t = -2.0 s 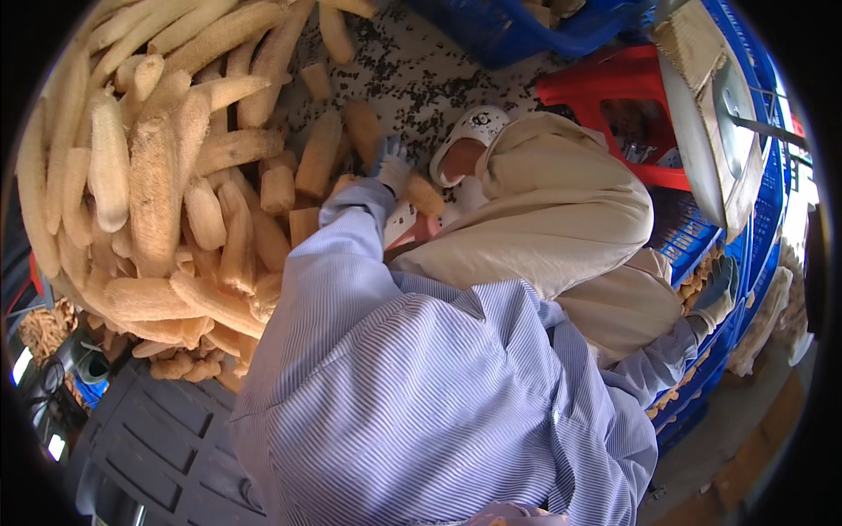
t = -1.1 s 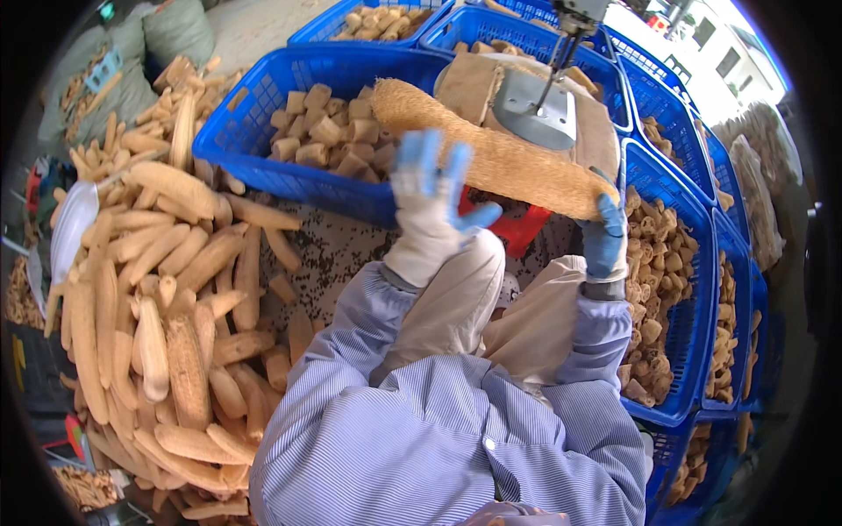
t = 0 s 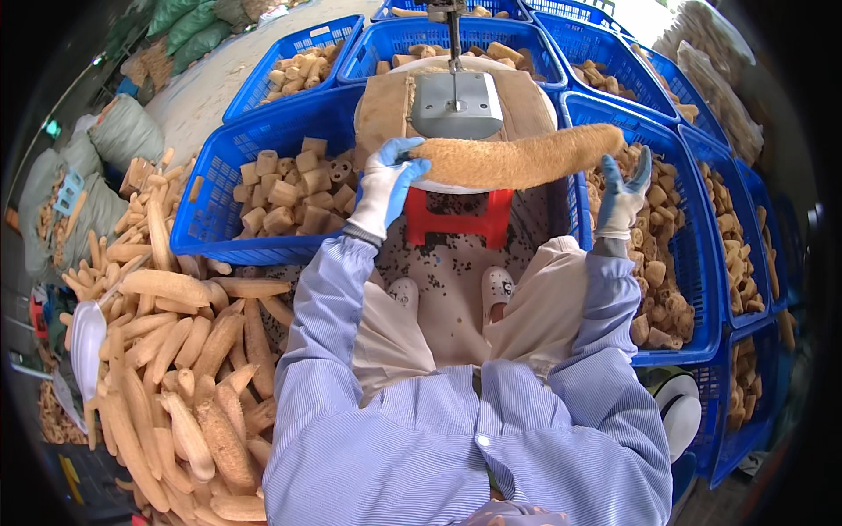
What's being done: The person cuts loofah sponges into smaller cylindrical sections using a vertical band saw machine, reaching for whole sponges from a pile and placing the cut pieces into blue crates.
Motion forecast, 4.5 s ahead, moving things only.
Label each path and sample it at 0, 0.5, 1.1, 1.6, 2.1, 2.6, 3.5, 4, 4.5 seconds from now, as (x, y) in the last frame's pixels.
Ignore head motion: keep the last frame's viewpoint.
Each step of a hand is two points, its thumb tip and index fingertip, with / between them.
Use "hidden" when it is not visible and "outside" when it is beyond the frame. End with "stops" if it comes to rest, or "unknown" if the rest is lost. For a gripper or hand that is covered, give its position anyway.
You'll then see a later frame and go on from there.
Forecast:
long curved loofah: (516, 162) (515, 120) (520, 107) (555, 116) (666, 206) (601, 187) (490, 131) (484, 114) (473, 92)
left hand: (425, 163)/(421, 144) (449, 132)/(442, 124) (448, 102)/(444, 100) (423, 115)/(415, 106) (619, 182)/(626, 194) (554, 162)/(555, 164) (445, 139)/(441, 139) (442, 120)/(440, 116) (433, 96)/(430, 97)
right hand: (601, 157)/(633, 138) (487, 153)/(479, 109) (476, 122)/(484, 88) (533, 119)/(533, 89) (660, 231)/(663, 178) (579, 212)/(588, 147) (473, 153)/(484, 116) (489, 119)/(479, 96) (474, 98)/(474, 78)

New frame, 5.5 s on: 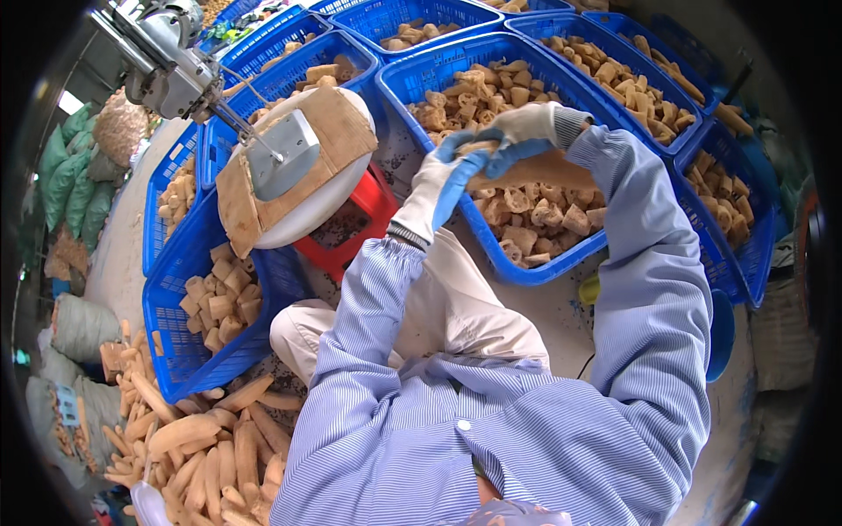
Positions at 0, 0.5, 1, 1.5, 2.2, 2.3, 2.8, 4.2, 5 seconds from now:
long curved loofah: (539, 166) (348, 157) (274, 179) (284, 180) (299, 175) (298, 174) (276, 181) (258, 190) (335, 180)
left hand: (471, 148)/(468, 137) (279, 210)/(270, 192) (221, 244)/(208, 225) (239, 224)/(236, 216) (246, 211)/(242, 207) (242, 209)/(239, 207) (229, 234)/(218, 216) (217, 255)/(211, 238) (254, 228)/(296, 233)
right hand: (495, 171)/(484, 143) (449, 127)/(432, 92) (360, 141)/(341, 113) (351, 139)/(346, 100) (355, 119)/(359, 96) (357, 115)/(361, 96) (346, 146)/(343, 116) (332, 146)/(324, 115) (386, 105)/(375, 121)

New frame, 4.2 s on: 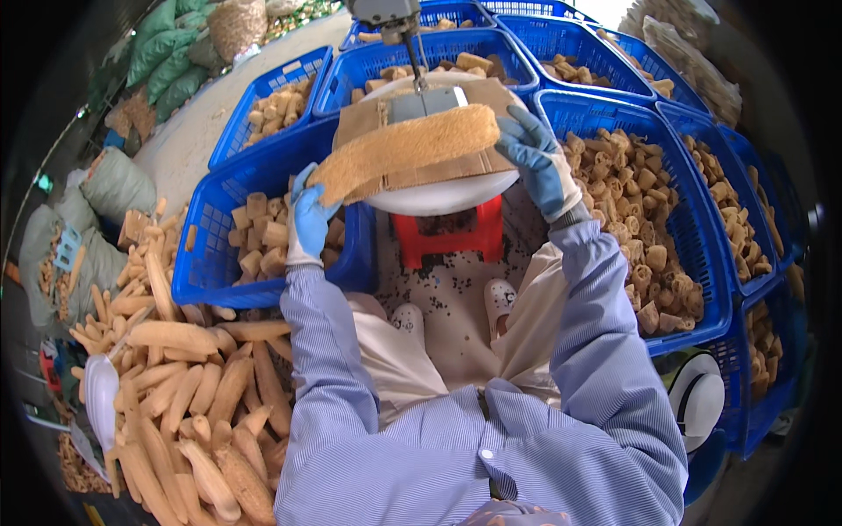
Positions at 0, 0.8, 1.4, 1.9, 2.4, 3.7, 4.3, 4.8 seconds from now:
long curved loofah: (405, 145) (495, 178) hidden (714, 77) hidden hidden hidden hidden
short stubby loofah piece: (295, 375) (295, 375) (295, 375) (295, 375) (295, 375) (244, 371) (363, 263) (479, 270)
left hand: (319, 186)/(319, 165) (389, 182)/(423, 208) (430, 193)/(443, 209) (330, 260)/(334, 249) (384, 402)/(380, 402) (314, 375)/(308, 362) (411, 306)/(410, 284) (353, 334)/(342, 316)
right hand: (511, 145)/(510, 110) (574, 136)/(553, 144) (791, 318)/(790, 298) (632, 175)/(644, 164) (566, 168)/(566, 152) (612, 147)/(615, 139) (417, 289)/(399, 243) (550, 227)/(525, 200)

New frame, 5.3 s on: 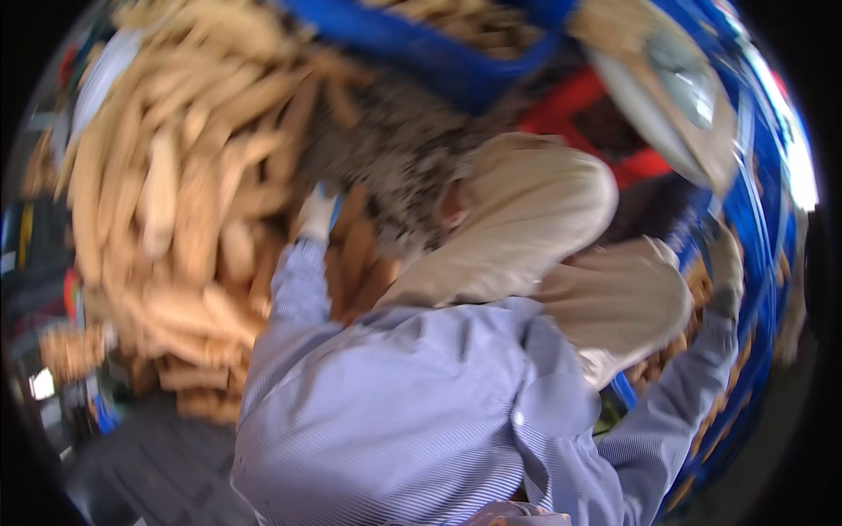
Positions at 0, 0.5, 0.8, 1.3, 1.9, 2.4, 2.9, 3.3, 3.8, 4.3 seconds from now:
thick half-length loofah: (344, 192) (342, 190) (358, 162) (579, 136) (714, 143) (706, 97) (710, 108) (705, 99) (705, 88) (712, 105)
left hand: (340, 192)/(325, 181) (375, 197)/(348, 182) (367, 186)/(344, 170) (540, 117)/(571, 106) (696, 96)/(701, 83) (700, 53)/(681, 39) (709, 64)/(686, 67) (708, 81)/(699, 60) (694, 68)/(686, 51) (691, 78)/(704, 68)
right hand: (704, 235)/(705, 220) (702, 223)/(696, 215) (695, 223)/(692, 212) (675, 215)/(705, 142) (725, 186)/(745, 167) (734, 130)/(737, 127) (693, 129)/(727, 94) (697, 128)/(726, 94) (707, 124)/(732, 106) (717, 145)/(765, 126)

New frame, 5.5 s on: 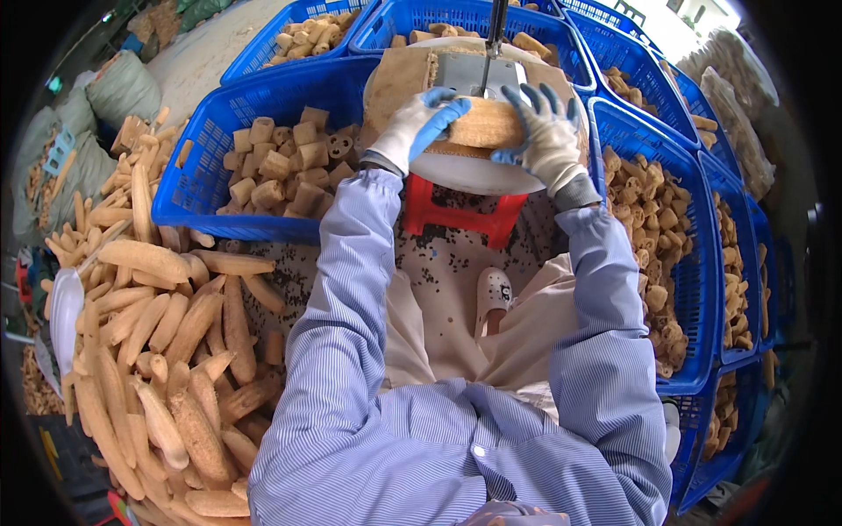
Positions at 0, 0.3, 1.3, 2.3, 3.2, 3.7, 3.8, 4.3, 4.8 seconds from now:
thick half-length loofah: (492, 124) (515, 112) (513, 103) (513, 75) (664, 273) (601, 232) (580, 202) (496, 107) (481, 104)
left hand: (466, 104)/(458, 99) (483, 121)/(477, 111) (481, 112)/(474, 113) (477, 111)/(471, 78) (631, 285)/(639, 262) (600, 213)/(595, 192) (572, 194)/(571, 169) (468, 105)/(455, 77) (455, 101)/(434, 70)
right hand: (504, 153)/(507, 88) (516, 144)/(521, 88) (514, 126)/(519, 82) (508, 90)/(521, 59) (675, 242)/(656, 248) (597, 263)/(614, 186) (592, 238)/(607, 164) (528, 136)/(535, 85) (508, 126)/(513, 80)

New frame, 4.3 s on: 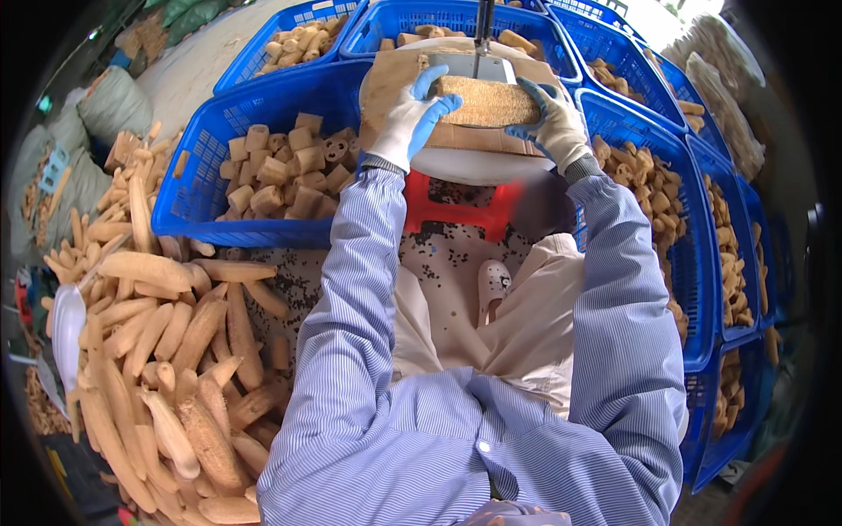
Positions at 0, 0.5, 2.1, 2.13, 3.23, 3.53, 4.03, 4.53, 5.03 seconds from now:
thick half-length loofah: (487, 103) (472, 101) (304, 119) (288, 126) hidden hidden hidden hidden hidden
short slim loofah piece: hidden hidden hidden hidden hidden hidden (305, 303) (427, 211) (453, 178)
left hand: (460, 101)/(446, 76) (447, 99)/(425, 70) (266, 134)/(300, 127) (252, 144)/(286, 137) (310, 351)/(284, 352) (302, 366)/(294, 364) (303, 336)/(302, 333) (357, 228)/(385, 204) (411, 174)/(424, 169)
right hand: (518, 129)/(522, 80) (499, 121)/(501, 76) (667, 199)/(684, 177) (672, 210)/(692, 190) (626, 225)/(627, 210) (635, 221)/(633, 208) (583, 222)/(573, 196) (469, 206)/(465, 176) (507, 187)/(508, 153)

